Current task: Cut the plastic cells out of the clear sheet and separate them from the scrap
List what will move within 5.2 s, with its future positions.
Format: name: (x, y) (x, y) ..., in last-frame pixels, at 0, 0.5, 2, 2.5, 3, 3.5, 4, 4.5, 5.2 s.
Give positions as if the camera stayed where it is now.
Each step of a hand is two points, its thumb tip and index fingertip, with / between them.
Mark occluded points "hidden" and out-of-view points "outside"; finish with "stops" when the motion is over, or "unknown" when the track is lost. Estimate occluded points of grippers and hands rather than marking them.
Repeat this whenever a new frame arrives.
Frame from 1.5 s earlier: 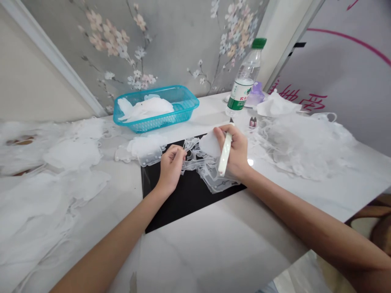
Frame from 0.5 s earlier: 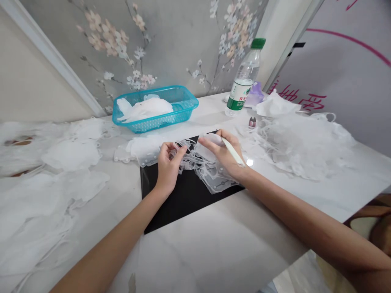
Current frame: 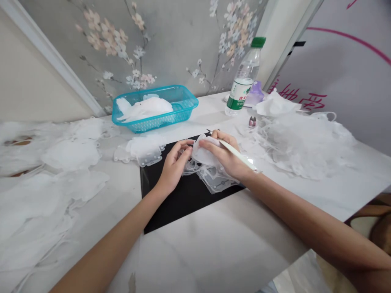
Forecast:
white craft knife: (235, 153) (237, 151) (234, 157) (226, 166) (228, 160) (229, 157) (252, 141) (238, 135) (243, 131)
translucent dotted plastic cell: hidden hidden hidden (191, 153) (192, 159) (192, 165) stops
left hand: (192, 149)/(193, 144) (195, 150)/(195, 157) (190, 150)/(186, 146) (193, 155)/(191, 148) (198, 154)/(194, 154) (198, 155)/(190, 156) (195, 158)/(197, 149) (197, 158)/(196, 146) (196, 159)/(197, 145)
right hand: (201, 141)/(217, 149) (204, 137)/(218, 146) (212, 132)/(225, 145) (204, 139)/(204, 146) (197, 146)/(197, 151) (198, 145)/(197, 149) (236, 116)/(231, 120) (207, 130)/(208, 130) (204, 142)/(205, 139)

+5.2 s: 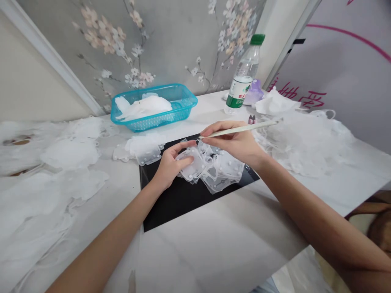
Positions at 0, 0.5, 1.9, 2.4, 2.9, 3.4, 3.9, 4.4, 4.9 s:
white craft knife: (241, 129) (233, 136) (222, 165) (219, 165) (215, 167) (218, 160) (226, 150) (226, 156) (223, 159)
left hand: (196, 158)/(196, 143) (197, 160)/(199, 145) (200, 165)/(198, 141) (202, 164)/(197, 140) (203, 163)/(201, 147) (200, 157)/(195, 144) (191, 158)/(197, 150) (197, 154)/(195, 154) (193, 150)/(189, 151)
right hand: (202, 141)/(204, 137) (201, 149)/(200, 151) (201, 143)/(200, 151) (194, 154)/(200, 156) (201, 152)/(200, 153) (203, 150)/(203, 151) (208, 140)/(209, 144) (207, 141)/(207, 145) (207, 144)/(206, 146)

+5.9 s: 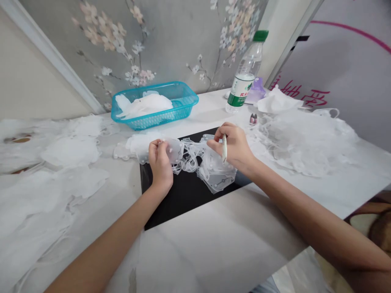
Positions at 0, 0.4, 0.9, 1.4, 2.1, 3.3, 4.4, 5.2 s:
white craft knife: (224, 148) (235, 142) (246, 154) (259, 151) (220, 157) (267, 116) (227, 138) (236, 123)
clear plastic sheet with cells and stringy scrap: (208, 164) (210, 163) (208, 159) (213, 160) (206, 162) (209, 154) (200, 159) (199, 160)
translucent dotted plastic cell: (172, 151) (166, 149) (148, 146) stops
left hand: (165, 142)/(164, 145) (159, 141)/(155, 143) (152, 148)/(141, 141) (215, 165)/(206, 152) (156, 141)/(157, 143) (201, 151)/(187, 135) (199, 159)/(203, 146) (202, 159)/(199, 140)
right hand: (212, 142)/(217, 144) (220, 132)/(223, 137) (221, 124)/(224, 130) (216, 124)/(217, 130) (203, 153)/(210, 149) (218, 111)/(226, 124) (209, 128)/(214, 135) (210, 124)/(210, 146)

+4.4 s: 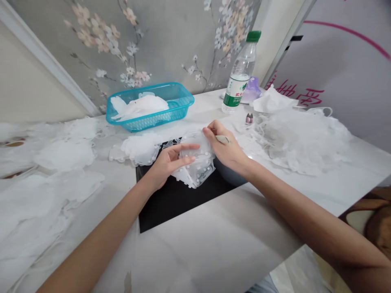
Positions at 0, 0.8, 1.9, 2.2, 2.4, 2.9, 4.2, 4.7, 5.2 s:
white craft knife: (221, 139) (228, 125) (224, 135) (222, 141) (222, 141) (221, 139) (217, 142) (222, 136) (226, 132)
right hand: (204, 129)/(209, 137) (202, 126)/(204, 148) (196, 141)/(208, 160) (196, 146)/(206, 162) (196, 146)/(207, 162) (197, 146)/(210, 160) (199, 147)/(216, 156) (203, 144)/(221, 153) (207, 141)/(227, 150)

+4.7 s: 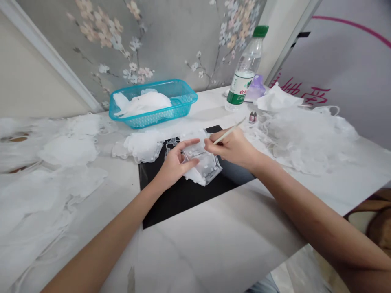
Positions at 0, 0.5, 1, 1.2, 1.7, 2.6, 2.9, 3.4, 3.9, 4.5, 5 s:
white craft knife: (227, 133) (231, 129) (220, 137) (265, 103) (213, 149) (209, 145) (214, 137) (210, 150) (229, 130) (215, 144) (217, 141)
left hand: (201, 160)/(199, 141) (202, 160)/(200, 140) (202, 160)/(200, 141) (199, 158)/(193, 136) (196, 148)/(190, 136) (201, 153)/(191, 142) (203, 158)/(193, 144) (196, 148)/(192, 149) (197, 149)/(191, 138) (194, 144)/(185, 139) (194, 144)/(187, 149)
right hand: (207, 141)/(225, 150) (211, 138)/(231, 148) (206, 143)/(224, 151) (228, 107)/(221, 126) (196, 154)/(191, 150) (200, 145)/(197, 145) (203, 137)/(201, 140) (198, 152)/(192, 145) (218, 121)/(212, 123) (198, 142)/(197, 144) (200, 139)/(201, 142)

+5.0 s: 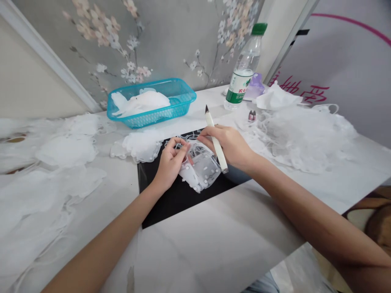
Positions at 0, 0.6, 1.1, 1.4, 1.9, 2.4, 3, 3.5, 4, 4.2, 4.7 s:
white craft knife: (216, 141) (216, 137) (210, 147) (228, 129) (243, 127) (224, 132) (207, 143) (217, 129) (256, 108) (266, 104) (298, 96)
clear plastic sheet with cells and stringy scrap: (199, 164) (200, 164) (198, 166) (199, 162) (200, 161) (199, 165) (197, 167) (200, 164) (202, 158) (204, 157) (200, 163)
thin white plastic piece: hidden hidden hidden (208, 135) (218, 128) (206, 141) (196, 151) (205, 142) (231, 121) (237, 118) (265, 104)
left hand: (192, 143)/(186, 148) (189, 141)/(182, 146) (189, 141)/(189, 153) (183, 143)/(182, 154) (183, 155)/(172, 163) (190, 150)/(193, 147) (193, 146)/(193, 149) (192, 150)/(192, 151) (190, 153)/(190, 156) (189, 155)/(188, 159) (191, 169)/(181, 172)
right hand: (199, 138)/(200, 141) (200, 135)/(202, 139) (195, 145)/(194, 145) (211, 123)/(212, 129) (229, 113)/(228, 123) (205, 130)/(211, 137) (197, 152)/(202, 144) (213, 137)/(214, 129) (246, 108)/(250, 104) (250, 106)/(258, 105) (228, 113)/(230, 110)

